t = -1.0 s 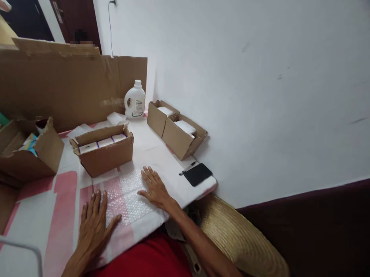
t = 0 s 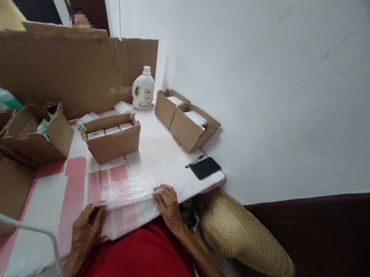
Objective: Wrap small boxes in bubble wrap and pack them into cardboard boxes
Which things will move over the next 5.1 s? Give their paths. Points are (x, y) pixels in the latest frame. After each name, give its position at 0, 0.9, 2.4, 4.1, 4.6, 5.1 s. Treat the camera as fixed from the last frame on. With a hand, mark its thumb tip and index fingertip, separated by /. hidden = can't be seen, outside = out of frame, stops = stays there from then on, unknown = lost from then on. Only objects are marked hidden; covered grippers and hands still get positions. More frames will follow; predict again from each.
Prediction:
bubble wrap sheet: (127, 191) (128, 193) (138, 204) (143, 186) (134, 180) (122, 173)
left hand: (103, 210)/(102, 204) (114, 221)/(120, 208) (117, 226)/(128, 218) (140, 189)/(140, 178) unknown
right hand: (157, 195)/(154, 197) (158, 189)/(157, 191) (148, 216)/(140, 214) (149, 180)/(149, 177) unknown

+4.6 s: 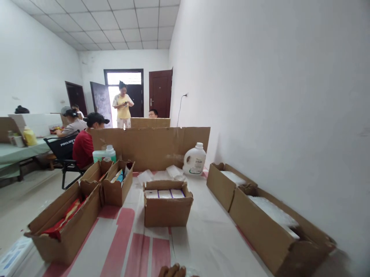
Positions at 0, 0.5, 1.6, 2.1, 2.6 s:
cardboard box with purple-edged tissue packs: (168, 204) (168, 204) (166, 191) (150, 198) (173, 199)
bubble wrap sheet: (185, 270) (177, 249) (167, 171) stops

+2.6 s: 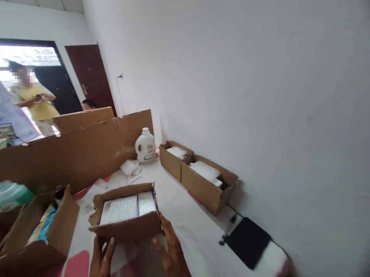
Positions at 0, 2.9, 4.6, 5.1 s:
cardboard box with purple-edged tissue packs: (127, 215) (164, 171) stops
bubble wrap sheet: (97, 189) (97, 189) (95, 195) (117, 166)
left hand: (113, 233)/(111, 223) outside unknown
right hand: (156, 240)/(162, 216) (162, 212)/(166, 203) (109, 202)/(105, 196) (130, 162)/(132, 166)

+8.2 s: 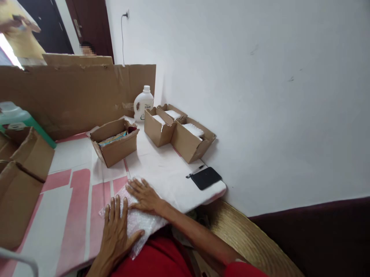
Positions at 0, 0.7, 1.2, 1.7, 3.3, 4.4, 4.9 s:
bubble wrap sheet: (133, 217) (135, 213) (135, 215) (133, 201) (138, 198) (143, 205) (145, 199)
left hand: (140, 228)/(128, 202) (127, 246)/(131, 236) (120, 258)/(121, 226) (117, 210)/(115, 206) (123, 214)/(129, 213) (133, 205)/(133, 208) (146, 212)/(149, 196)
right hand: (126, 212)/(124, 190) (160, 232)/(157, 209) (160, 218)/(158, 216) (151, 189)/(153, 196) (129, 210)/(131, 209) (152, 200)/(152, 201) (156, 199)/(155, 187)

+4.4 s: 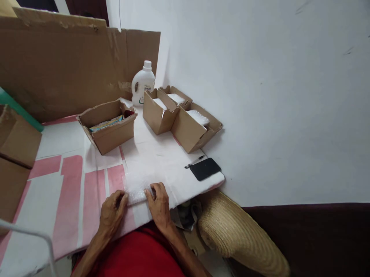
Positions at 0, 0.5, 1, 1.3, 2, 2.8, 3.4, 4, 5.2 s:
cardboard box with blue snack bag: (109, 127) (109, 127) (109, 127) (109, 127) (109, 127) (83, 137) (112, 138) (180, 136) (165, 120)
bubble wrap sheet: (138, 195) (140, 189) (139, 187) (138, 179) (104, 128) (177, 127) stops
left hand: (127, 196)/(127, 198) (141, 201)/(144, 186) (134, 200)/(141, 187) (130, 185)/(132, 172) (96, 141)/(103, 132) (79, 154)/(66, 147) (100, 156)/(94, 143) (162, 134)/(152, 127) (73, 151)/(62, 140)
right hand: (148, 190)/(148, 191) (151, 189)/(151, 177) (138, 202)/(142, 180) (146, 179)/(142, 179) (107, 132)/(108, 131) (118, 136)/(116, 130) (133, 170)/(146, 154) (174, 168)/(189, 162) unknown

